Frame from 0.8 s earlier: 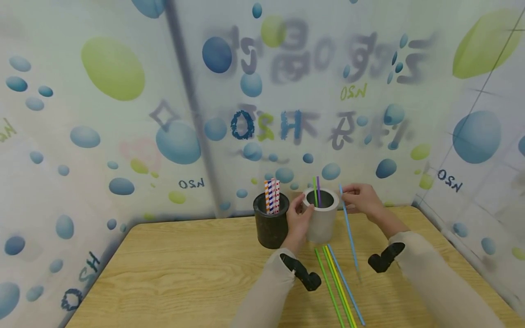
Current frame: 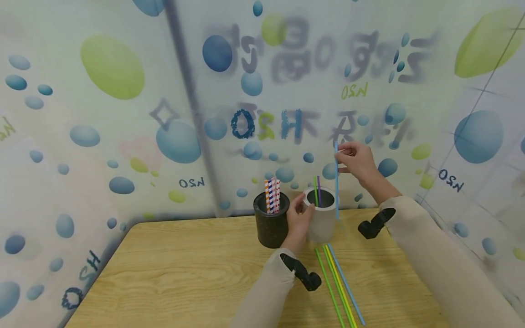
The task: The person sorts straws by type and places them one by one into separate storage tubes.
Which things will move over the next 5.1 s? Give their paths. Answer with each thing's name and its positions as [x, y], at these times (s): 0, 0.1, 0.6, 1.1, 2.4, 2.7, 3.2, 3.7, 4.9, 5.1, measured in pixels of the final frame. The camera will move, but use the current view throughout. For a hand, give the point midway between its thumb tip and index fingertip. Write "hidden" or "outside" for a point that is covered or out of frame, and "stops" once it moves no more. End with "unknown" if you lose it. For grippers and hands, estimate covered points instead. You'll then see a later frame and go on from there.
blue plastic straw: [337, 179] [336, 174] [332, 174] [330, 190] [324, 196] stops
right hand: [333, 151] [333, 145] [331, 148] [328, 170] [320, 184] [320, 184] [321, 187] [328, 196] [332, 251] [331, 252]

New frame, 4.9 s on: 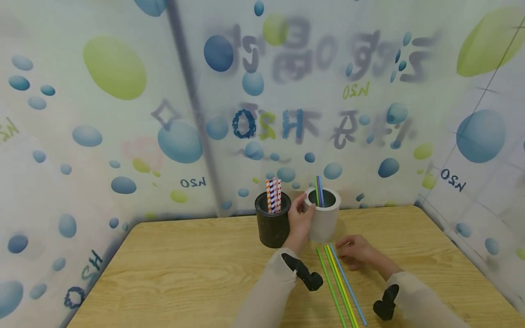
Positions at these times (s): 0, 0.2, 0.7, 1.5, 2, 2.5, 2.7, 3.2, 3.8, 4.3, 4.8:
blue plastic straw: [348, 284] [348, 284] [348, 284] [351, 283] [352, 283] [352, 276] [353, 268] [352, 235] [339, 200] [332, 173] [332, 174]
right hand: [333, 251] [332, 252] [331, 253] [332, 255] [334, 253] [338, 245] [341, 236] [343, 202] [336, 170] [331, 146] [334, 147]

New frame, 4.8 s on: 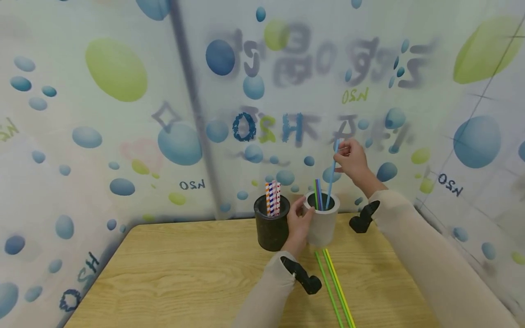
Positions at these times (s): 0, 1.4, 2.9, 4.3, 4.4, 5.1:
blue plastic straw: [331, 177] [325, 197] stops
right hand: [333, 151] [323, 188] [325, 195] [330, 254] stops

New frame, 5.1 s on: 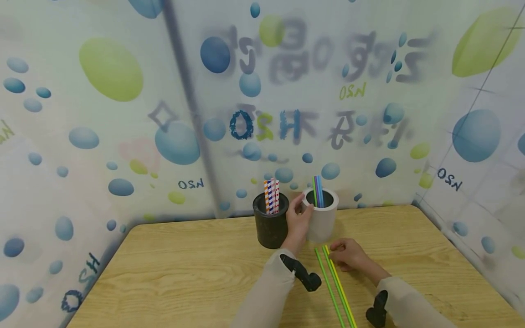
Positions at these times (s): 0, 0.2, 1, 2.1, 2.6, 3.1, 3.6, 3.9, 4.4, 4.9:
yellow plastic straw: [341, 287] [345, 286] [346, 285] [348, 259] [345, 234] [340, 211] [334, 189] [331, 178] [329, 172] [334, 184]
right hand: [326, 254] [327, 254] [329, 254] [337, 225] [340, 202] [336, 181] [333, 160] [330, 149] [327, 144] [331, 162]

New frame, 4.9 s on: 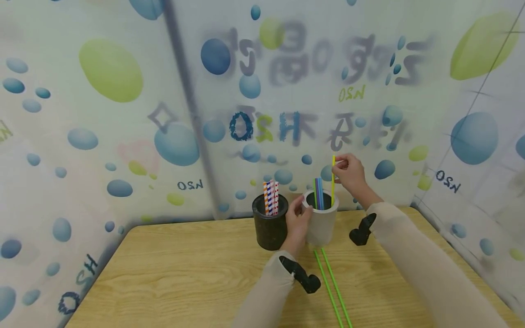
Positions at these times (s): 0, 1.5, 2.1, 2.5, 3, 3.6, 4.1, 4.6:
yellow plastic straw: [333, 185] [326, 196] stops
right hand: [330, 164] [323, 185] [323, 186] [328, 195] [334, 211] [331, 242] [324, 257] [322, 258]

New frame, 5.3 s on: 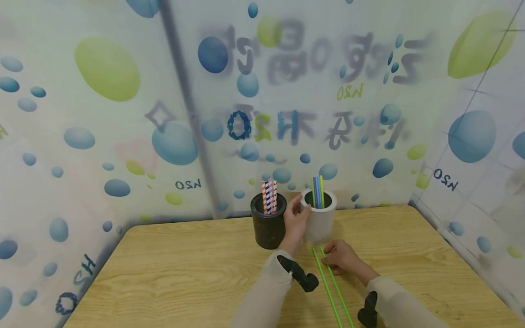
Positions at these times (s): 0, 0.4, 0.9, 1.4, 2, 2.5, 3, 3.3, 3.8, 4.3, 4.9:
green plastic straw: [336, 287] [337, 287] [339, 287] [339, 281] [343, 249] [340, 220] [333, 189] [333, 172] [331, 178] [330, 191] [326, 194]
right hand: [320, 258] [321, 258] [323, 256] [326, 247] [335, 215] [333, 188] [328, 158] [331, 143] [329, 155] [328, 176] [324, 185]

